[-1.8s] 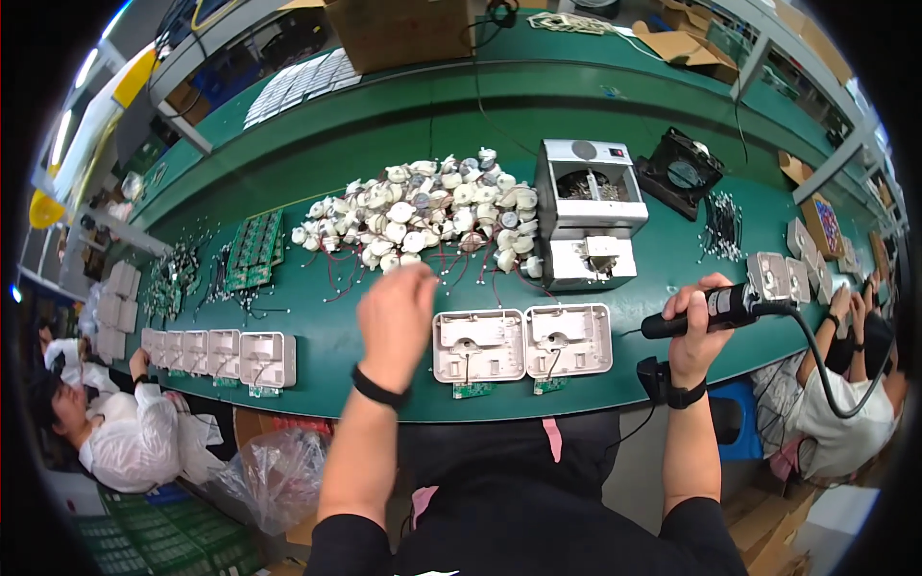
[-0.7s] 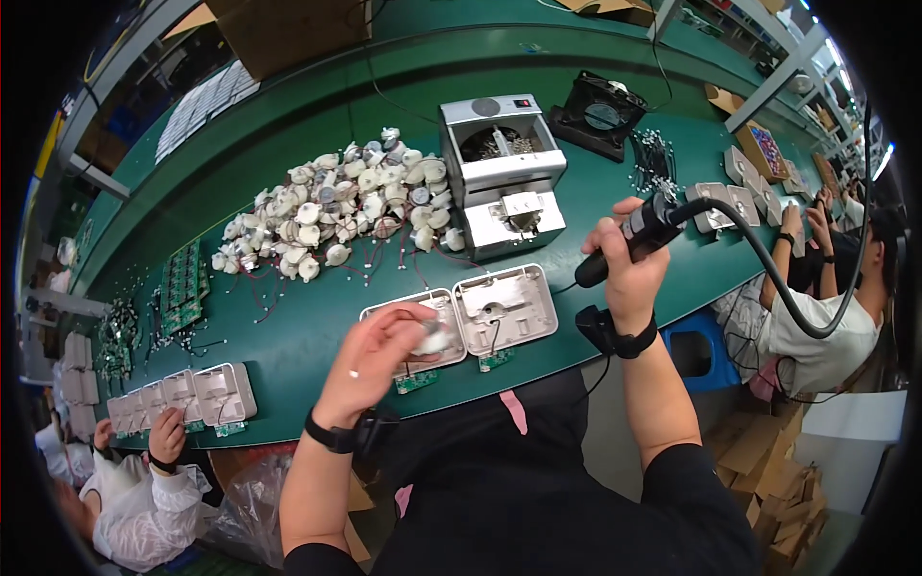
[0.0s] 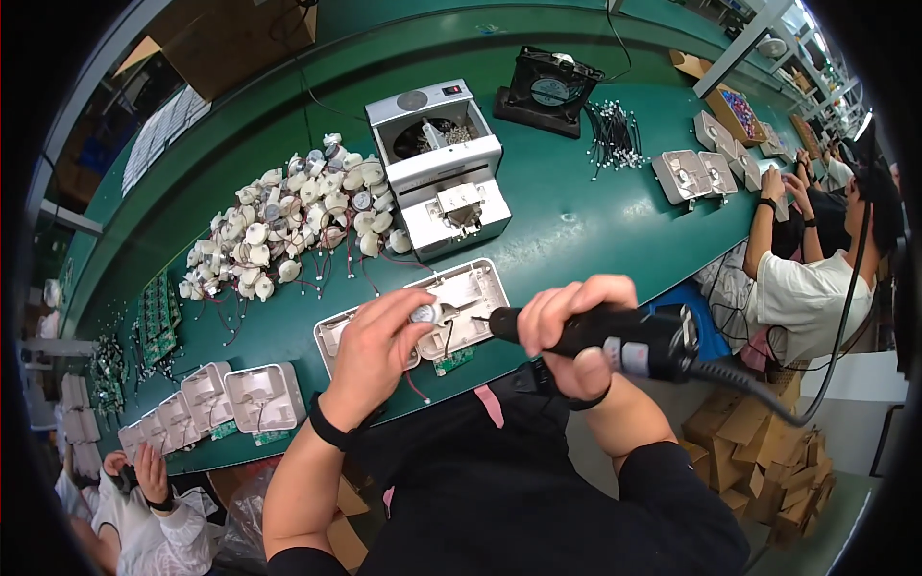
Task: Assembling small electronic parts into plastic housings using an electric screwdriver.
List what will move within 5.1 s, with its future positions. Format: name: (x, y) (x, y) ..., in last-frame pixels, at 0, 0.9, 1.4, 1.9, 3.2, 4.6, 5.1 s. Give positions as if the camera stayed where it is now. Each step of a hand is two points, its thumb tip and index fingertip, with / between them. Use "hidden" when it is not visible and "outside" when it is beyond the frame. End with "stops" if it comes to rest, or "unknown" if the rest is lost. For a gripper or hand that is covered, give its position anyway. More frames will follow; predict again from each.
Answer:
black electric screwdriver: (598, 336) (606, 333) (543, 138) (539, 265) (543, 162) (462, 296) (540, 140)
small round motor with wires: (424, 314) (440, 317) (450, 313) stops
left hand: (431, 329)/(429, 301) (446, 326)/(449, 308) (451, 326)/(450, 298) (450, 323)/(448, 288) (436, 381)/(435, 348) (441, 358)/(446, 343) (434, 363)/(435, 342)
right hand: (577, 361)/(583, 295) (597, 362)/(594, 292) (501, 115)/(501, 105) (487, 269)/(496, 231) (497, 148)/(500, 133) (412, 330)/(425, 274) (504, 118)/(501, 108)

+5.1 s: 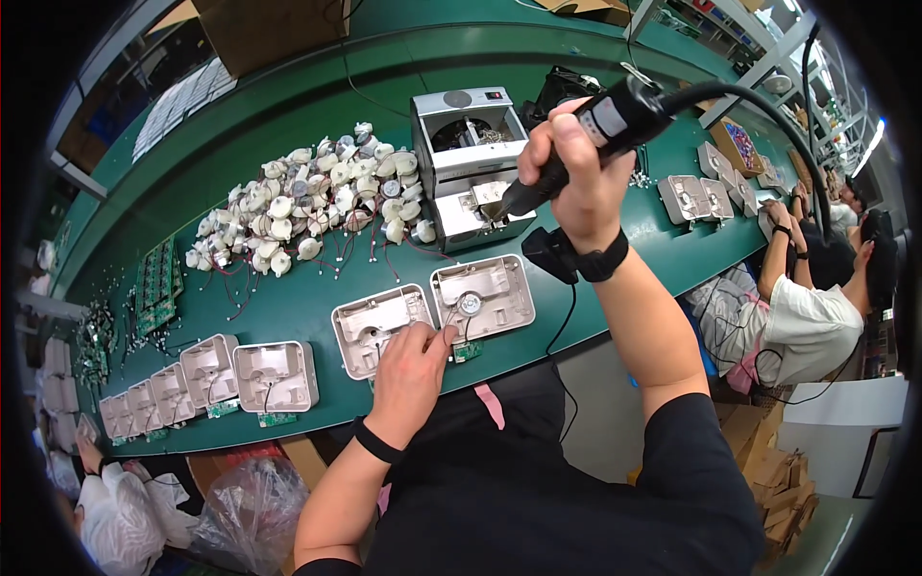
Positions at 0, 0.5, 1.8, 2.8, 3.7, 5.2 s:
black electric screwdriver: (583, 144) (560, 128) (601, 308) (600, 333) (591, 350) (505, 308)
white plastic housing with circuit board: (483, 298) (508, 285) (547, 297) stops
white plastic housing with circuit board: (383, 330) (416, 317) (426, 314) stops
small round motor with wires: (470, 304) (498, 292) (485, 301) stops
small round motor with wires: hidden hidden (292, 248) (359, 299) (409, 336) (402, 328)
left hand: (446, 353)/(450, 332) (477, 343)/(480, 323) (316, 272)/(309, 250) (351, 297)/(361, 282) (408, 344)/(417, 326) (428, 332)/(416, 315)
right hand: (557, 122)/(552, 113) (533, 110)/(530, 108) (606, 338)/(573, 254) (676, 387)/(625, 287) (591, 402)/(566, 287) (512, 338)/(474, 245)

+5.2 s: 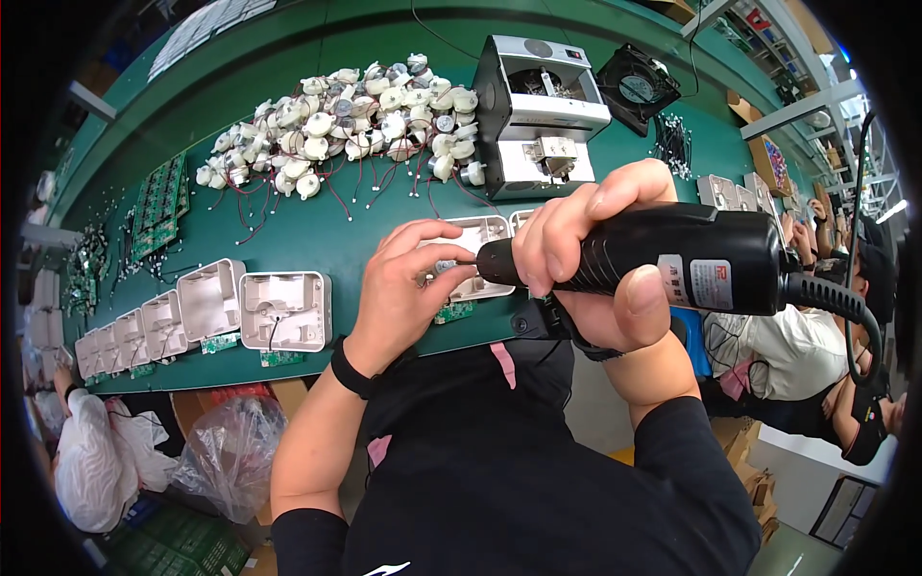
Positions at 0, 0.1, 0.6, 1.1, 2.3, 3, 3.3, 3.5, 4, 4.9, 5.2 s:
black electric screwdriver: (641, 259) (644, 264) (644, 274) (598, 253) (698, 140) (573, 235) (558, 242) (547, 235) (421, 284) (353, 284) (402, 245)
white plastic housing with circuit board: (523, 222) (523, 222) (523, 222) (523, 222) (523, 222) (523, 222) (523, 222) (523, 222) (523, 222) (759, 204) (766, 199)
white plastic housing with circuit board: (468, 255) (468, 255) (468, 255) (468, 255) (509, 261) (486, 264) (479, 265) (479, 266) (566, 256) (708, 199) (718, 192)
small round motor with wires: (569, 251) (569, 251) (569, 251) (569, 251) (569, 251) (569, 251) (569, 251) (569, 251) (569, 251) (747, 201) hidden
small round motor with wires: (444, 269) (445, 268) (444, 266) (443, 265) (487, 268) hidden hidden hidden hidden (707, 201) (715, 193)
left hand: (470, 278)/(462, 258) (467, 278)/(460, 260) (467, 280)/(457, 272) (445, 273)/(432, 235) (481, 273)/(448, 233) (492, 278)/(459, 226) (494, 280)/(462, 227) (493, 282)/(457, 225) (456, 381)/(447, 323) (435, 365)/(438, 323) (458, 350)/(454, 312)
right hand: (662, 290)/(601, 189) (665, 297)/(609, 195) (637, 312)/(591, 205) (540, 280)/(539, 204) (680, 110)/(675, 96) (517, 252)/(531, 205) (498, 255)/(516, 213) (496, 251)/(516, 207) (482, 291)/(515, 271) (732, 205)/(737, 213) (738, 198)/(744, 203)

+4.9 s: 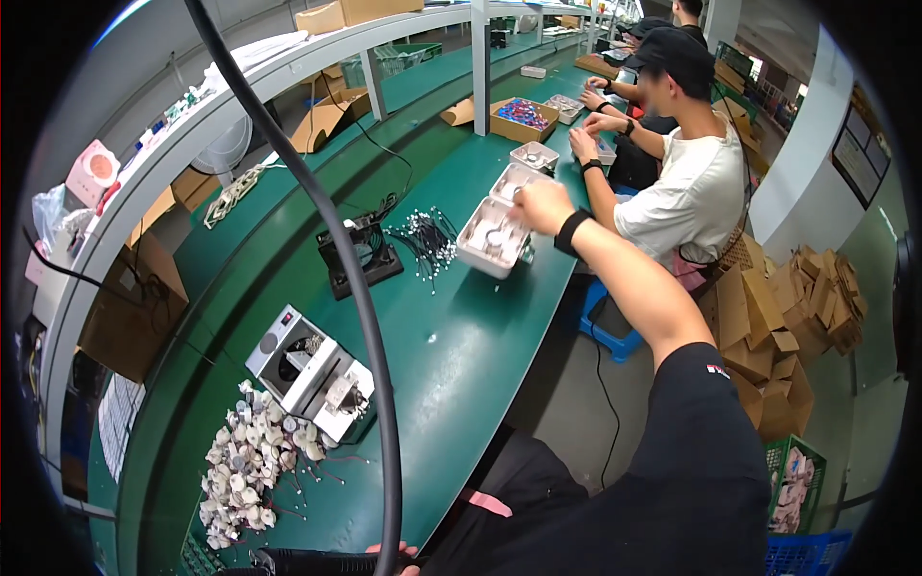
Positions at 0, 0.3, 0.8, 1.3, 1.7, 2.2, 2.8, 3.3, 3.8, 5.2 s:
black electric screwdriver: (324, 563) (325, 528) (410, 469) (408, 460) (420, 437) (442, 363) (433, 367) (431, 347) (437, 349) (403, 371)
white plastic housing with circuit board: (520, 192) (532, 165) (522, 178) stops
white plastic housing with circuit board: (493, 238) (504, 209) stops
white plastic housing with circuit board: outside outside outside outside (318, 573) (381, 495) (388, 474) stops
white plastic housing with circuit board: outside outside outside outside outside (335, 543) (342, 526) stops
small round motor with wires: (494, 240) (504, 212) hidden hidden hidden hidden hidden hidden hidden hidden
small round motor with wires: hidden hidden hidden hidden hidden (266, 519) (271, 514) (302, 524) (282, 510) (401, 483)
left hand: (410, 566)/(389, 545) (411, 551)/(390, 533) (455, 512)/(437, 499) outside outside (379, 516)/(371, 520) (278, 515)/(263, 513) (299, 543)/(299, 543) (272, 515)/(272, 512) (406, 492)/(391, 478)
right hand: (511, 216)/(523, 213) (521, 190)/(529, 185) (447, 378)/(432, 345) (390, 473)/(383, 442) (401, 457)/(389, 432) (416, 372)/(415, 349) (410, 384)/(408, 359) (408, 355)/(407, 334) (410, 360)/(410, 339) (374, 375)/(370, 356)

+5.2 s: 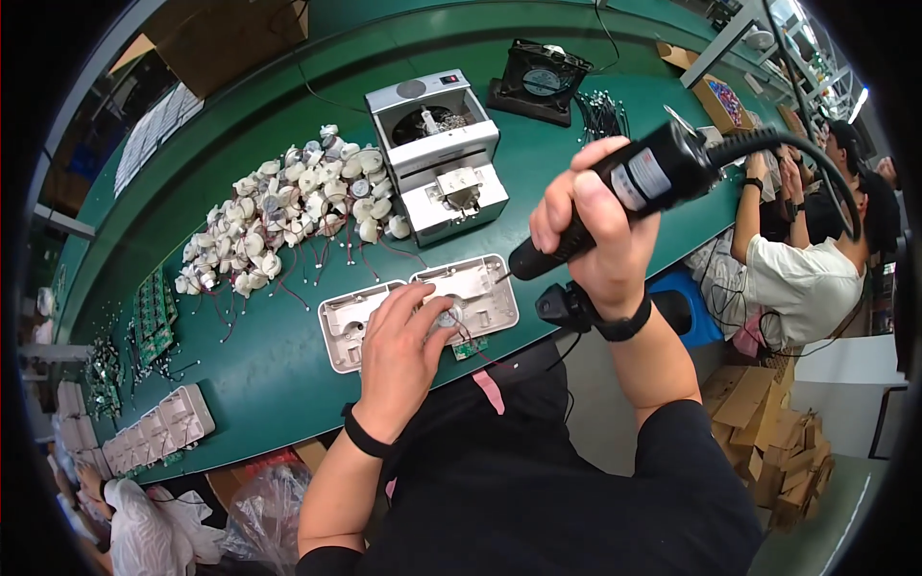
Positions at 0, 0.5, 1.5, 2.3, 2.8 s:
black electric screwdriver: (612, 199) (605, 263) (505, 272) (516, 108) (514, 260)
small round motor with wires: (448, 317) (450, 306) (451, 307) (464, 290) hidden
left hand: (447, 329)/(444, 305) (451, 321)/(446, 294) (453, 318)/(449, 292) (467, 305)/(459, 279) (450, 347)/(420, 272)
right hand: (582, 178)/(579, 159) (558, 269)/(570, 228) (449, 285)/(463, 251) (475, 98)/(483, 87) (451, 279)/(468, 232)

